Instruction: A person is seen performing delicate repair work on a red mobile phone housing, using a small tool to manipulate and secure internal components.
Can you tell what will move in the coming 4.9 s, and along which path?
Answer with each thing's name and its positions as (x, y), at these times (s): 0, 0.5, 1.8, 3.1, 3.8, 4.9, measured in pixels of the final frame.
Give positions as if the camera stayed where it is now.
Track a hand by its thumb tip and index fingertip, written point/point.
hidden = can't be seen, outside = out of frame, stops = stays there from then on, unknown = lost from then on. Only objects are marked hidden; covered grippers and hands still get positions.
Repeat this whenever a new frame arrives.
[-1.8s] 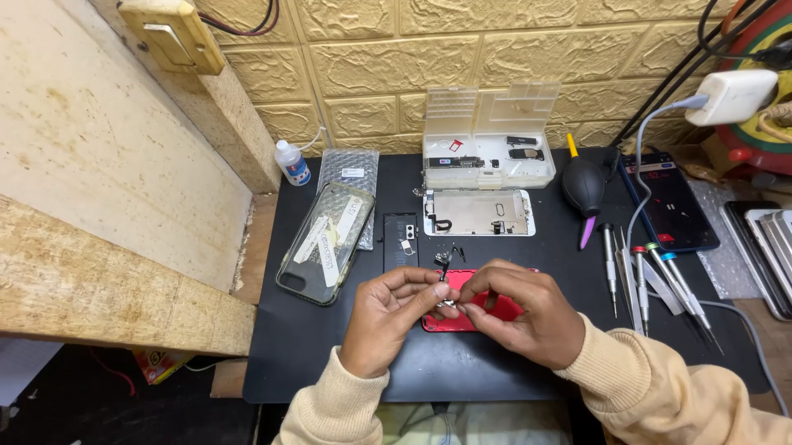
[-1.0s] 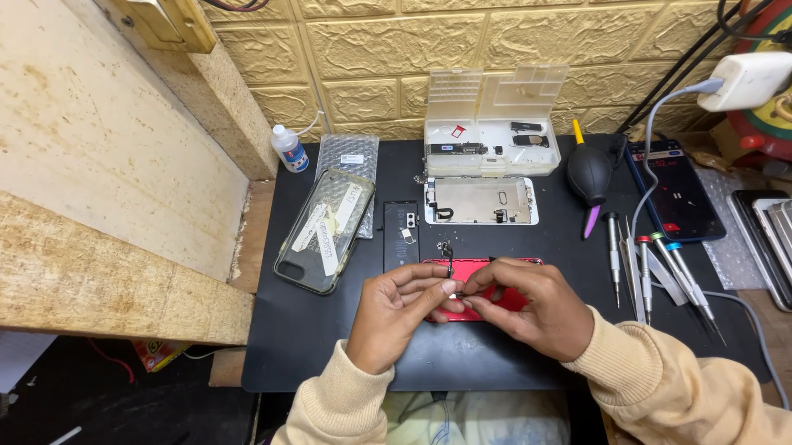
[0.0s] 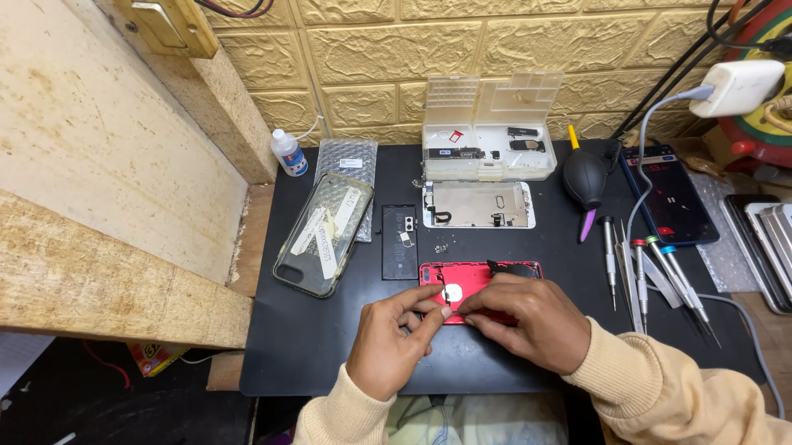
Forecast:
left hand: (447, 310)/(445, 291) (442, 310)/(440, 288) (440, 313)/(436, 300) (431, 323)/(438, 314) stops
right hand: (468, 319)/(462, 313) (467, 318)/(459, 312) (466, 310)/(460, 308) (464, 319)/(456, 315) (450, 320)/(447, 319) (444, 325)/(449, 319)

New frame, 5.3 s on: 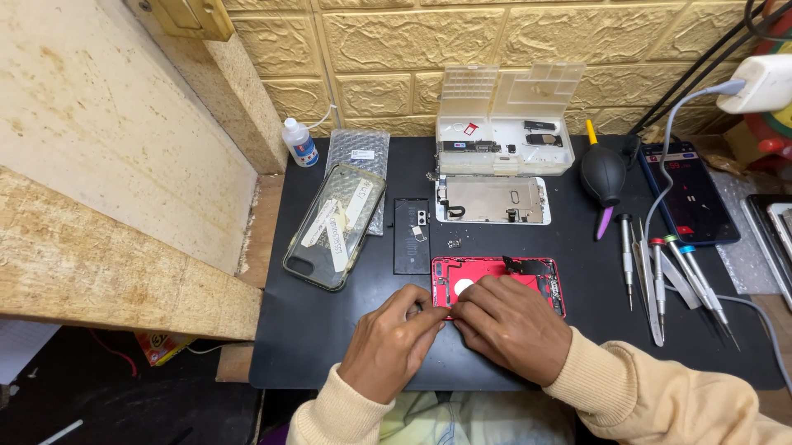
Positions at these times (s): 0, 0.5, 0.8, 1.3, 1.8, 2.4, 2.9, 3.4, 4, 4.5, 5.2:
left hand: (440, 321)/(446, 312) (439, 315)/(441, 313) (440, 315)/(445, 312) (440, 316)/(442, 317) (430, 322)/(436, 325) stops
right hand: (452, 316)/(461, 313) (456, 319)/(462, 315) (458, 322)/(461, 314) (464, 311)/(459, 301) (469, 281)/(468, 271) (474, 280)/(470, 264) (473, 282)/(467, 264) (472, 281)/(463, 264) (476, 276)/(472, 262) (476, 274)/(472, 262) (468, 266)/(468, 250)

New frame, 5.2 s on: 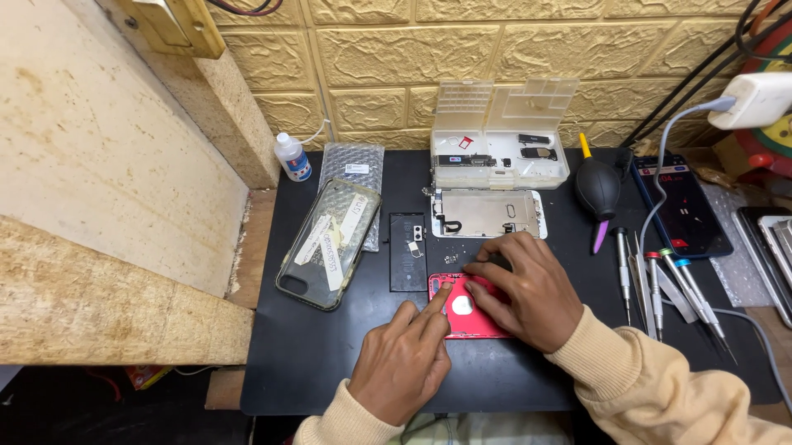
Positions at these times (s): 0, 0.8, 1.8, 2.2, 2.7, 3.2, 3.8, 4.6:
left hand: (431, 345)/(433, 344) (432, 346)/(435, 343) (432, 345)/(434, 346) (436, 340)/(438, 345) (462, 359)/(446, 337) stops
right hand: (466, 284)/(466, 267) (456, 274)/(471, 272) (463, 278)/(469, 273) (474, 274)/(468, 266) (460, 309)/(449, 296) (457, 317)/(444, 300) (459, 304)/(449, 295) (484, 277)/(470, 274)

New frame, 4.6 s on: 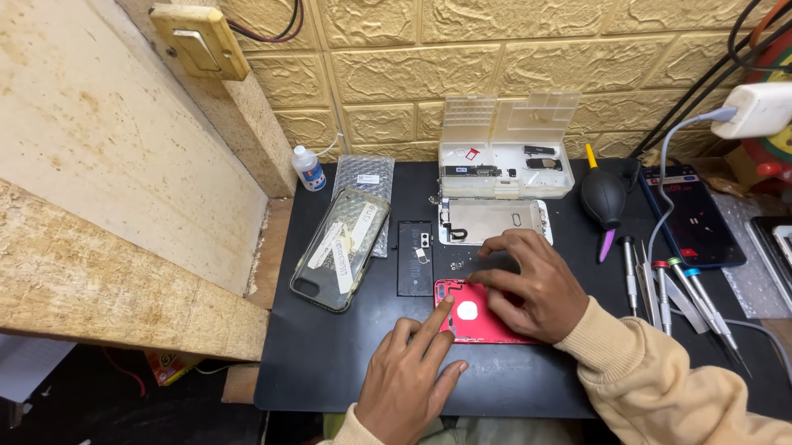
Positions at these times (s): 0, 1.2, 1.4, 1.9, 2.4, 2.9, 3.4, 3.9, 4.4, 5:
left hand: (466, 361)/(445, 347) (478, 362)/(441, 346) (479, 364)/(442, 350) (478, 361)/(442, 350) (479, 362)/(444, 350) (480, 362)/(445, 350) (478, 379)/(448, 342) (454, 378)/(442, 335) (443, 355)/(433, 333) (445, 354)/(435, 332)
right hand: (486, 282)/(473, 278) (488, 282)/(472, 277) (489, 275)/(479, 270) (471, 281)/(477, 278) (462, 283)/(470, 278) (463, 283)/(470, 279) (523, 237)/(528, 235) (620, 305)/(622, 276) (685, 248)/(689, 242) (687, 219)/(684, 209)

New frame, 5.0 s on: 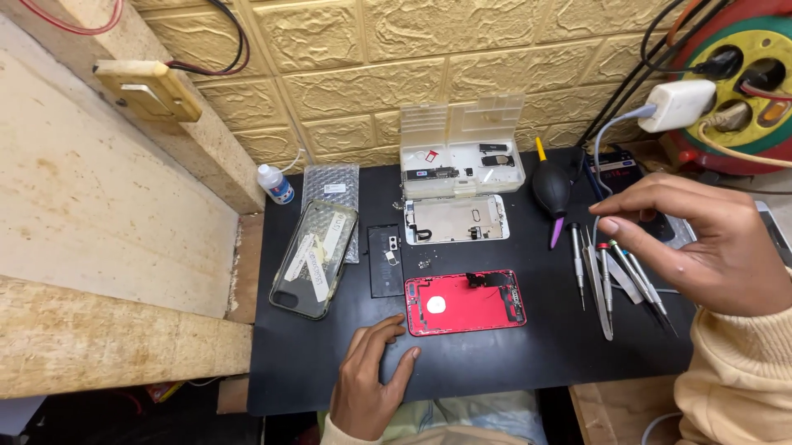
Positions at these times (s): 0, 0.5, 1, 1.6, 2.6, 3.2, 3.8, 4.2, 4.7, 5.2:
red-capped silver screwdriver: (606, 284) (606, 284) (606, 284) (606, 293) (516, 231) (509, 227) (519, 230) (495, 262) (461, 325) (459, 325)
left hand: (416, 350)/(405, 331) (416, 348)/(407, 330) (415, 351)/(405, 334) (417, 355)/(406, 335) (416, 350)/(405, 332) (417, 348)/(406, 329) (440, 353)/(436, 331) (425, 342)/(436, 331) (418, 341)/(432, 334) (423, 340)/(431, 335)
right hand: (602, 225)/(600, 216) (609, 214)/(597, 203) (609, 250)/(610, 252) (602, 274)/(609, 256) (528, 228)/(533, 205) (511, 240)/(522, 205) (514, 242)/(543, 199) (503, 268)/(486, 250) (457, 337)/(454, 335) (456, 337)/(453, 327)

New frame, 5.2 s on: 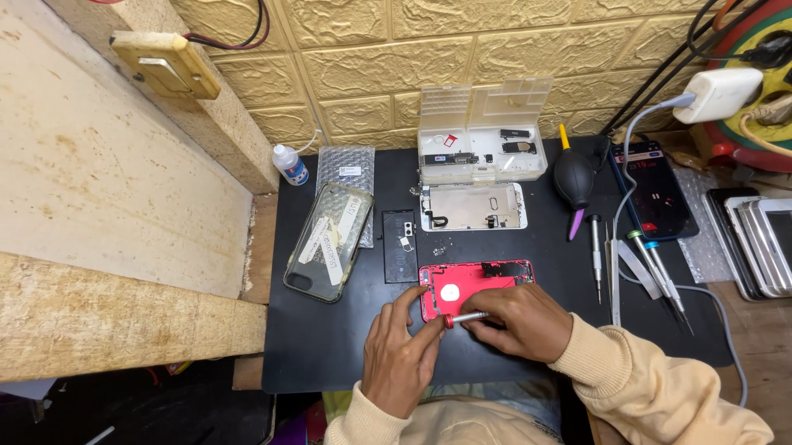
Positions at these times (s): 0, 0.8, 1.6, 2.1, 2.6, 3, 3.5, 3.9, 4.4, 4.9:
red-capped silver screwdriver: (475, 315) (475, 319) (472, 301) (469, 298) (487, 323) (482, 326) (485, 325) (477, 331) (476, 305) (468, 296)
left hand: (436, 328)/(445, 323) (452, 336)/(439, 324) (459, 341)/(443, 319) (461, 347)/(444, 319) (461, 352)/(443, 321) (456, 355)/(439, 311) (461, 358)/(442, 324) (463, 361)/(443, 323) (466, 364)/(445, 318) (466, 367)/(444, 319)
right hand: (469, 325)/(465, 315) (474, 327)/(465, 321) (461, 326)/(446, 275) (453, 325)/(444, 270) (469, 333)/(465, 321) (478, 331)/(465, 319) (481, 329)/(465, 310) (476, 331)/(463, 319) (479, 309)/(455, 282) (469, 301)/(449, 269)

